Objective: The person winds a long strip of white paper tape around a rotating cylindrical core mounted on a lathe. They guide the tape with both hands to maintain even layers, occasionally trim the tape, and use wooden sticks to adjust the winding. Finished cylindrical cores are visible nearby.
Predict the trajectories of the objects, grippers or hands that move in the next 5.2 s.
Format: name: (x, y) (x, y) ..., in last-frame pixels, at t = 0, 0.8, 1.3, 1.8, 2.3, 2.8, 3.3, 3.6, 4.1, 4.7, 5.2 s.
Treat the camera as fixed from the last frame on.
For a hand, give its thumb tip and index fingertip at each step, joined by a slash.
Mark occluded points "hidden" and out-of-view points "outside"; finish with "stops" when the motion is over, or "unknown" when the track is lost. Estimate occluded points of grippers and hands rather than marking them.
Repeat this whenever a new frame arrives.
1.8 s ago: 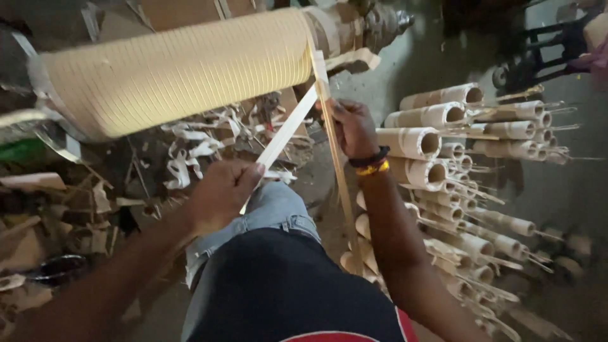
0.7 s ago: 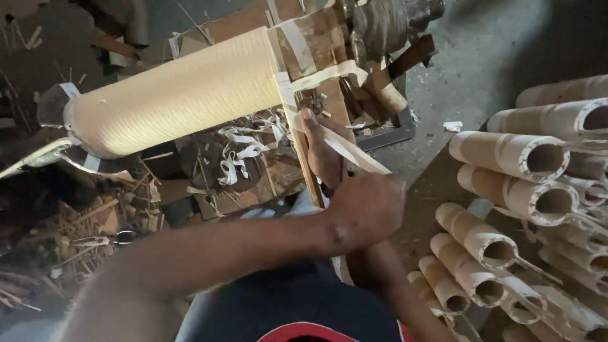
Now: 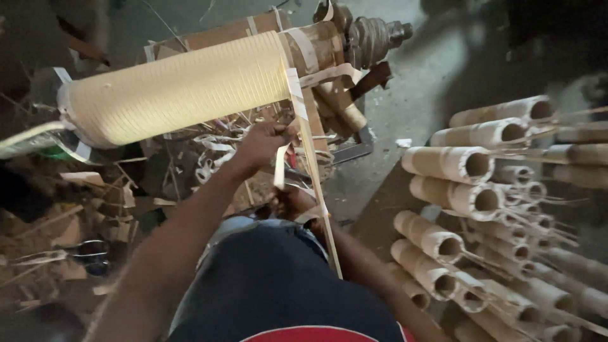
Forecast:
long white tape strip: (280, 171) (277, 170) (290, 137) (309, 148) (339, 170) (296, 168) (312, 188) (306, 146) (306, 149) (293, 154) (295, 161)
long paper-covered lead strip: (314, 176) (322, 165) (347, 164) (339, 173) (323, 173) (321, 176) (327, 174) (322, 176) (316, 165) (314, 174) (311, 167)
left hand: (295, 134)/(293, 142) (291, 133)/(282, 148) (294, 140)/(283, 156) (322, 179)/(322, 179) (340, 208)/(330, 202) (301, 155)/(305, 150) (302, 158)/(303, 156) (302, 155)/(297, 154) (304, 149)/(296, 153) (284, 166)/(274, 175) (293, 183)/(285, 192)
right hand: (274, 179)/(270, 193) (326, 146)/(315, 151) (333, 142)/(324, 149) (324, 153)/(322, 143) (318, 163)/(311, 159) (290, 179)/(283, 188) (316, 183)/(305, 190) (336, 156)/(319, 161) (321, 150)/(314, 155) (315, 152)/(309, 155) (309, 153)/(302, 148)

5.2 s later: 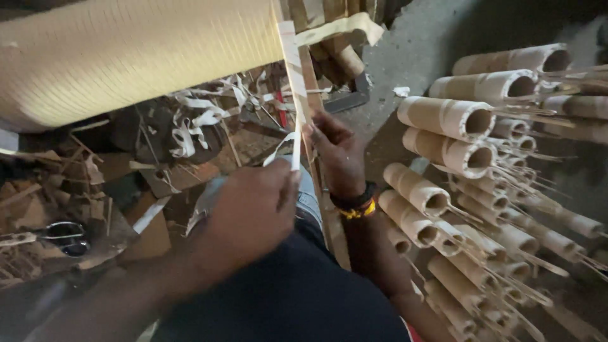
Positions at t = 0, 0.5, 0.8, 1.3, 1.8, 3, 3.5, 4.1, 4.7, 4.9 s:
long white tape strip: (296, 150) (326, 134) (354, 142) (332, 188) (304, 165) (296, 140) (316, 152) (357, 188) (391, 195) (316, 224)
long paper-covered lead strip: (312, 147) (299, 131) (307, 142) (305, 155) (320, 165) (325, 157) (329, 152) (316, 167) (330, 202) (336, 179)
left hand: (294, 180)/(284, 188) (369, 173)/(353, 158) (386, 185)/(376, 170) (297, 144)/(294, 146) (301, 127)/(288, 136) (290, 152)/(280, 158) (330, 187)/(322, 185) (319, 186)/(320, 171) (320, 128)/(330, 107) (323, 122)/(332, 100)
right hand: (310, 130)/(302, 123) (315, 138)/(306, 134) (319, 134)/(308, 136) (295, 160)/(271, 179) (335, 159)/(326, 162) (324, 139)/(323, 148) (329, 162)/(316, 151) (340, 142)/(322, 146) (399, 236)/(409, 206) (302, 247)/(312, 228)

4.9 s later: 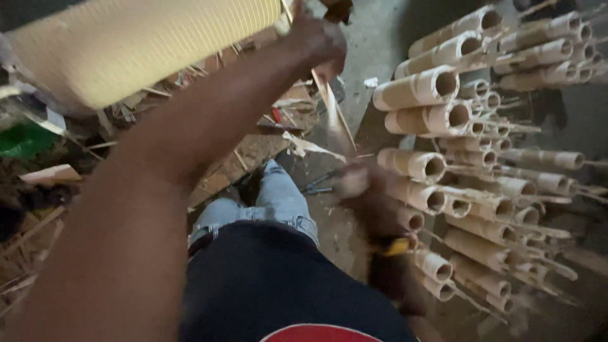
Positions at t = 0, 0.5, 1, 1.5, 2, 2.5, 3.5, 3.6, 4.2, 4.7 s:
long white tape strip: (342, 157) (301, 153) (337, 175) (323, 104) (336, 113) (333, 120) (317, 167) (309, 174) (309, 212) (306, 180)
long paper-covered lead strip: (344, 133) (357, 169) (360, 176) (346, 136) (340, 130) (330, 127) (347, 148) (353, 158) (368, 186) (354, 151)
left hand: (320, 82)/(322, 64) (333, 91)/(327, 103) (332, 91)/(326, 103) (321, 108)/(315, 119) (333, 103)/(338, 107) (351, 114)/(350, 109) (342, 113)/(324, 120) (338, 114)/(324, 122) (335, 116)/(328, 125) (346, 116)/(343, 131)
right hand: (336, 181)/(339, 162) (298, 180)/(313, 153) (338, 221)/(341, 217) (334, 86)/(325, 94) (338, 110)/(324, 109) (337, 119)/(333, 123) (303, 192)/(311, 196) (294, 212)/(300, 213) (319, 261)/(321, 257) (387, 146)/(390, 125)

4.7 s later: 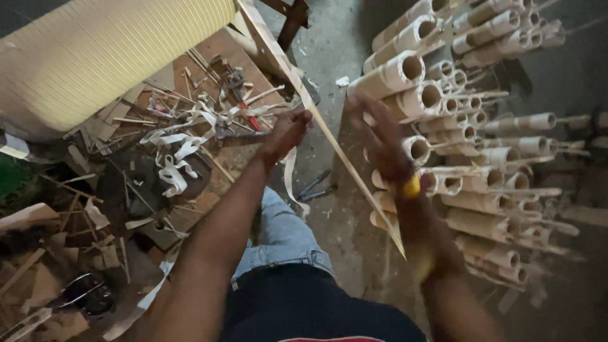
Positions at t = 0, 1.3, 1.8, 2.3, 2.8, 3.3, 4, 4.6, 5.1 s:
long white tape strip: (289, 176) (313, 119) (303, 138) (295, 142) (295, 140) (300, 140) (322, 146) (351, 136) (375, 146)
long paper-covered lead strip: (331, 138) (307, 130) (297, 139) (290, 140) (298, 139) (307, 127) (310, 128) (314, 130) (307, 132)
left hand: (315, 105)/(316, 121) (307, 135)/(310, 133) (299, 144)/(301, 134) (288, 158)/(295, 149) (296, 143)/(298, 155) (306, 145)/(301, 158) (332, 163)/(323, 178) (398, 156)/(387, 160) (301, 115)/(300, 122)
right hand: (360, 124)/(359, 104) (318, 122)/(322, 118) (303, 150)/(302, 141) (286, 191)/(290, 188) (328, 131)/(321, 124) (311, 121)/(309, 128) (320, 136)/(313, 130) (317, 150)/(320, 129) (316, 135)/(311, 149)

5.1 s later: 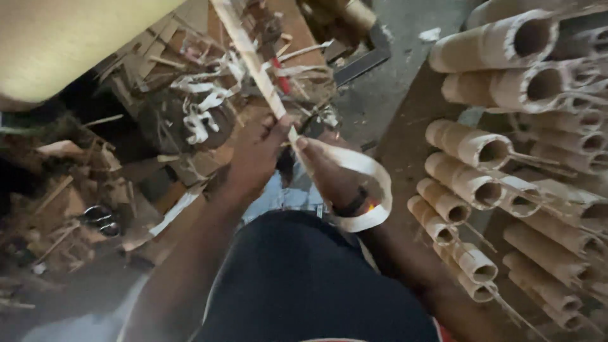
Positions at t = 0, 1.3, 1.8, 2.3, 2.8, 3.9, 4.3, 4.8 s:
long white tape strip: (375, 173) (290, 178) (300, 156) (299, 159) (298, 163) (299, 168) (296, 181) (345, 190)
long paper-covered lead strip: (293, 138) (300, 144) (306, 147) (311, 154) (315, 151) (311, 161) (311, 165) (306, 160)
left hand: (284, 119)/(288, 123) (299, 156)/(291, 164) (298, 160)/(294, 167) (301, 165)/(294, 171) (296, 175)/(288, 180) (295, 182)/(289, 191) (292, 203)/(283, 210) (378, 242)/(370, 241)
right hand: (302, 144)/(298, 156) (315, 146)/(304, 140) (309, 156)/(307, 148) (315, 165)/(319, 152) (322, 160)/(320, 151) (313, 170)/(317, 160) (305, 177)/(313, 162) (307, 156)/(315, 165)

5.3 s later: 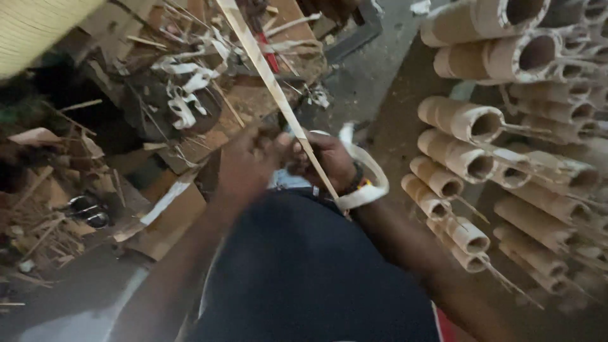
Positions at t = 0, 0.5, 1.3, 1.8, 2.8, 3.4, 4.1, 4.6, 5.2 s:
long white tape strip: (376, 181) (329, 155) (336, 182) (329, 181) (311, 144) (262, 149) (312, 129) (289, 129) (293, 125)
long paper-covered lead strip: (295, 128) (297, 132) (302, 141) (299, 136) (313, 114) (324, 55) (303, 72) (311, 44) (334, 70)
left hand: (294, 140)/(286, 137) (298, 146)/(294, 152) (373, 248)/(357, 251) (300, 151)/(291, 141) (315, 137)/(313, 137) (329, 124)/(332, 110) (325, 137)/(326, 129) (41, 95)/outside outside
right hand: (300, 135)/(296, 148) (340, 135)/(331, 139) (304, 148)/(308, 141) (305, 144)/(294, 150) (323, 118)/(314, 133) (338, 93)/(352, 74) (315, 137)/(314, 119) (334, 114)/(331, 124) (363, 100)/(344, 103)

